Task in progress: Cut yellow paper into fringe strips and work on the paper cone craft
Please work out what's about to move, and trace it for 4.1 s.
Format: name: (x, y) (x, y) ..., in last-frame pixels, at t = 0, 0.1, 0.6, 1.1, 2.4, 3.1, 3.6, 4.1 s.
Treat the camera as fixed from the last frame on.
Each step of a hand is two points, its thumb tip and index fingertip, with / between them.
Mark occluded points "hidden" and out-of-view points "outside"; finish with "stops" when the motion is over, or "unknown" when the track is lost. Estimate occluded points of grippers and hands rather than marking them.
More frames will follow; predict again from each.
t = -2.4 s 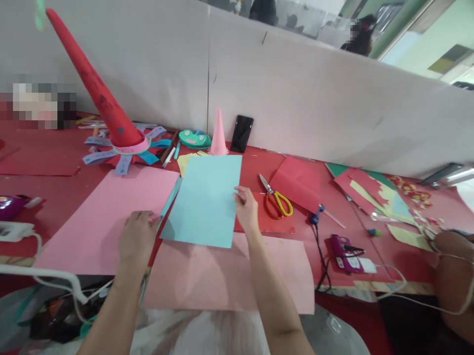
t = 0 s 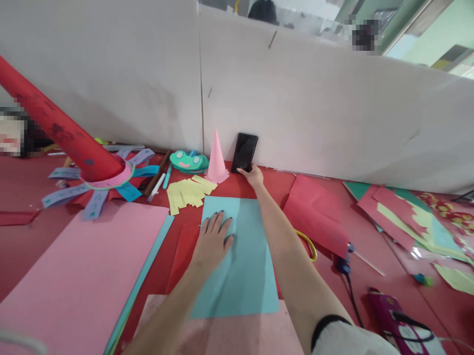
light blue paper sheet: (236, 253) (235, 253) (234, 252) (233, 248) (233, 253) (232, 238) (233, 245) (240, 242)
left hand: (229, 234)/(229, 219) (229, 234)/(229, 219) (230, 233)/(230, 218) (228, 230)/(230, 215) (207, 226)/(207, 211) (205, 219)/(201, 207) (200, 224)/(200, 224) (206, 214)/(210, 211)
right hand: (237, 168)/(245, 167) (237, 168)/(245, 166) (249, 172)/(259, 165) (251, 217)/(251, 207) (265, 228)/(265, 216) (261, 233)/(256, 224) (266, 234)/(260, 224) (276, 232)/(271, 226)

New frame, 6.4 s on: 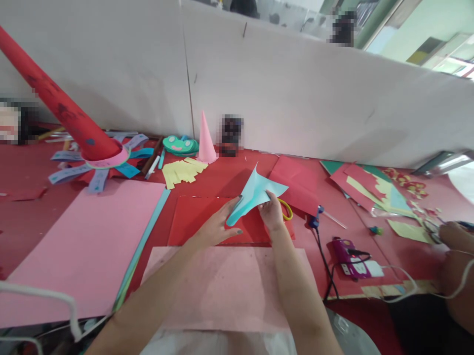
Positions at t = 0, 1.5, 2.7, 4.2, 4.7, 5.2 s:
left hand: (243, 231)/(241, 197) (218, 195)/(213, 206) (215, 194)/(207, 207) stops
right hand: (266, 190)/(266, 192) (255, 192)/(256, 186) stops

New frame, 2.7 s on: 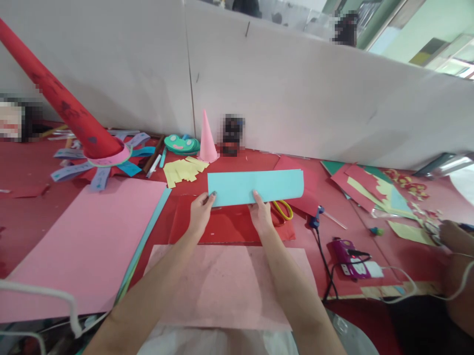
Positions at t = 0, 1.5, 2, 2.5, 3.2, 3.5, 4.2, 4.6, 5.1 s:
light blue paper sheet: (256, 186) (256, 187) (255, 187) (255, 188) (255, 188) (254, 188) (249, 186) (240, 183) (239, 183)
left hand: (216, 193)/(208, 206) (215, 193)/(206, 206) (214, 193)/(206, 206) (214, 193)/(207, 206) (214, 193)/(206, 207) (213, 193)/(205, 206) (208, 191)/(201, 202) (200, 187)/(196, 197) (198, 185)/(191, 197)
right hand: (255, 193)/(258, 186) (254, 192)/(257, 186) (254, 193)/(258, 186) (255, 192)/(258, 185) (254, 193)/(257, 186) (254, 193)/(256, 186) (259, 191)/(262, 184) (272, 188)/(272, 184) (272, 188)/(273, 184)

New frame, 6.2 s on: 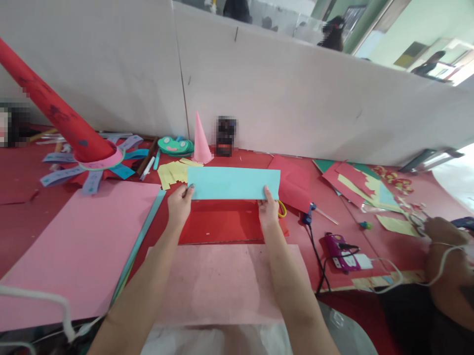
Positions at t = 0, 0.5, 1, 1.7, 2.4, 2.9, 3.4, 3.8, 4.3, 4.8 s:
light blue paper sheet: (233, 183) (232, 176) (233, 203) (224, 203) (224, 220) (219, 222) (219, 250) (222, 213) (223, 214) (225, 218)
left hand: (193, 187)/(185, 200) (195, 186)/(194, 191) unknown
right hand: (266, 188)/(268, 185) (278, 183)/(264, 180) (261, 191)/(260, 188) (249, 205)/(245, 200) (251, 203)/(246, 203) (257, 193)/(246, 188) (227, 220)/(220, 214) (236, 200)/(235, 196) (239, 194)/(236, 193) (236, 197)/(234, 193)

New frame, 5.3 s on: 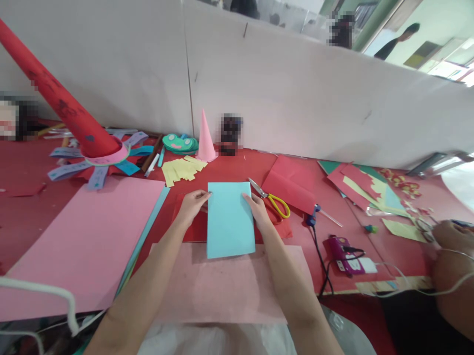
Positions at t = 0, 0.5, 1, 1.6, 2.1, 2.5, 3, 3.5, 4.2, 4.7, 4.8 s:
light blue paper sheet: (230, 219) (233, 221) (232, 221) (231, 222) (231, 221) (230, 227) (230, 226) (226, 228) stops
right hand: (243, 193)/(240, 194) (246, 193)/(245, 195) (248, 193)/(249, 194) (247, 194)/(248, 195) (246, 194)/(247, 195) (250, 192)/(248, 194) (250, 192)/(251, 196) (246, 193)/(247, 200) stops

